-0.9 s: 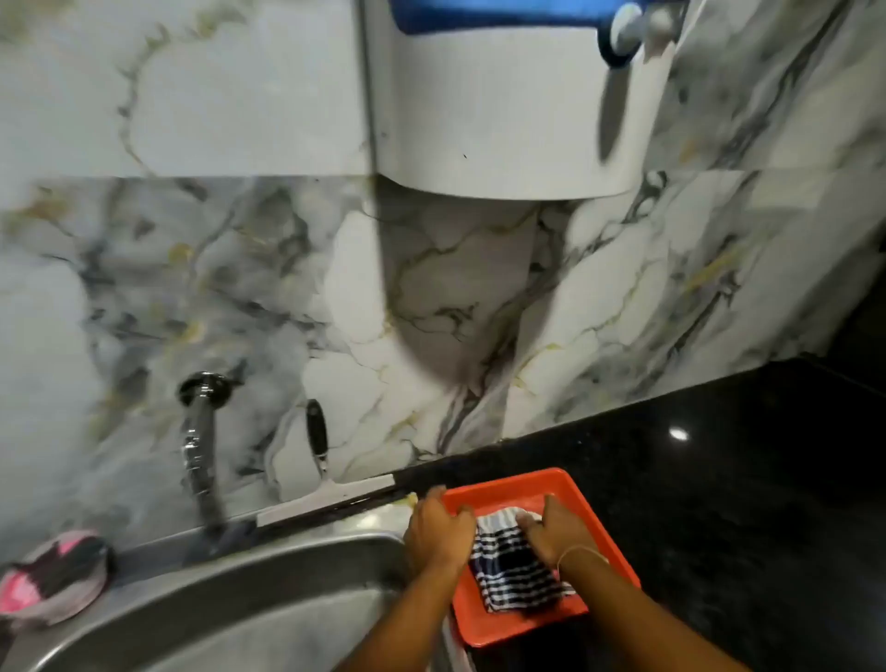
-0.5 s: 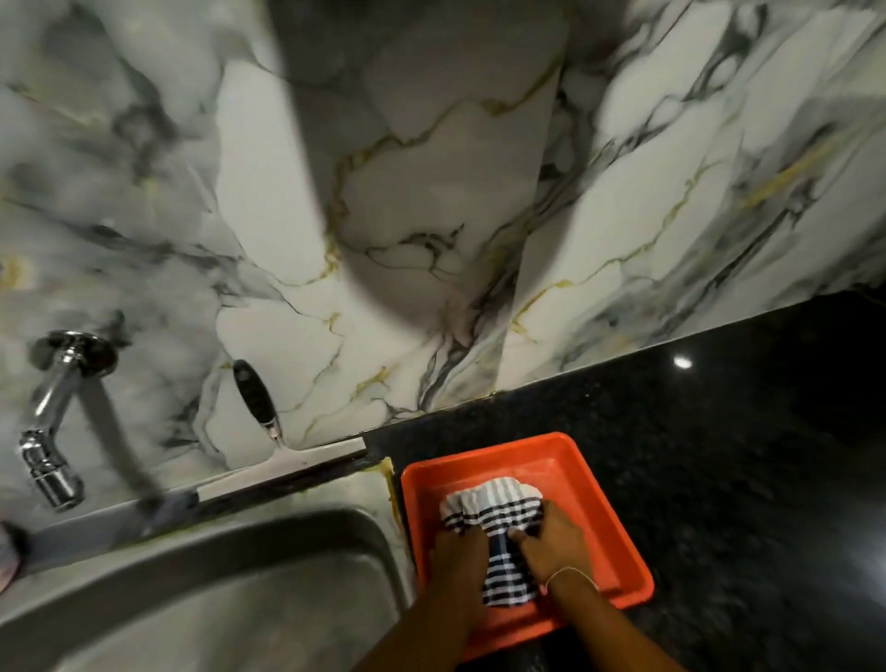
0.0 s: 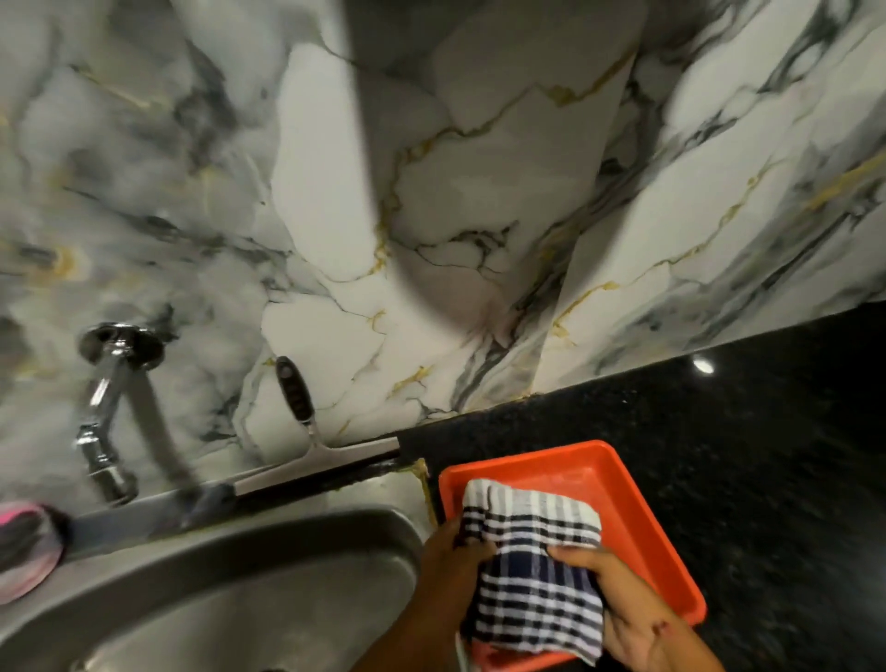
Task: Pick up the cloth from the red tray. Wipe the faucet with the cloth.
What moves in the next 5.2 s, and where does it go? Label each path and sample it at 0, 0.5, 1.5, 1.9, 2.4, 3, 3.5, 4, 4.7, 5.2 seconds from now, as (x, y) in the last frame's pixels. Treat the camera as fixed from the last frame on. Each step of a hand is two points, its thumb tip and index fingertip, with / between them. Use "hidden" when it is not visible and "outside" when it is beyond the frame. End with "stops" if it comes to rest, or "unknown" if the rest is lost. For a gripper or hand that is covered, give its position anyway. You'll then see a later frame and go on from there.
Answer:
navy and white checked cloth: (533, 568) (87, 351) (78, 405) (50, 402) (77, 461) (93, 441) (97, 384) (96, 425) (94, 392) (126, 468)
left hand: (493, 552)/(487, 516) outside outside outside outside outside outside outside outside outside
right hand: (535, 558)/(517, 541) (83, 388)/(86, 354) (61, 496)/(44, 424) (76, 450)/(59, 378) (117, 426)/(76, 443) (92, 538)/(69, 498) (94, 347)/(42, 369) (114, 401)/(71, 411) (97, 353)/(56, 383) (134, 440)/(102, 456)

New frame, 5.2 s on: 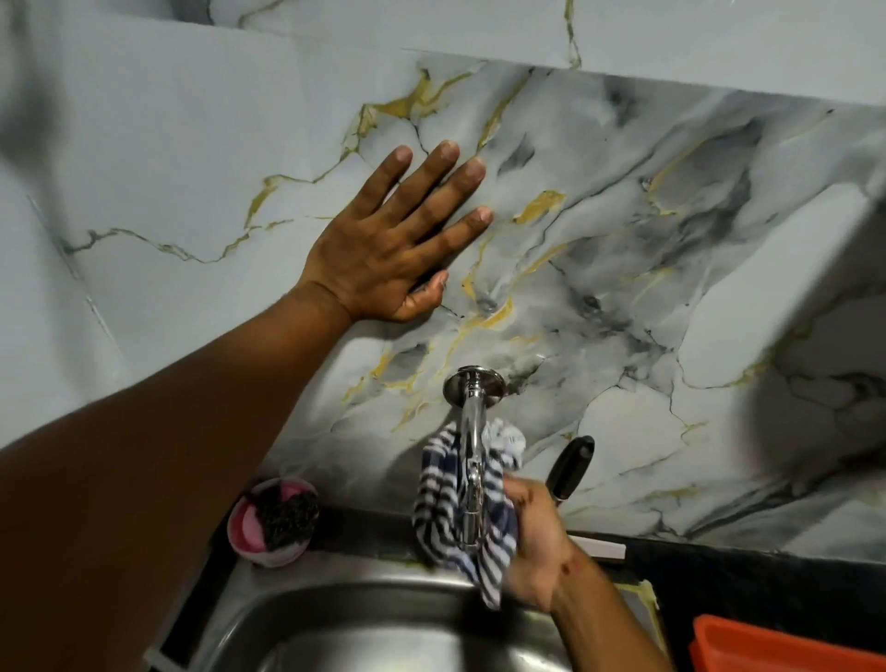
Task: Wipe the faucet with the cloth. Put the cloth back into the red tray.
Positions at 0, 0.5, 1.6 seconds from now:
navy and white checked cloth: (464, 506) (483, 570) outside
left hand: (448, 253)/(484, 183) (442, 260)/(480, 191) outside
right hand: (480, 482)/(439, 483) (497, 533)/(457, 523) outside

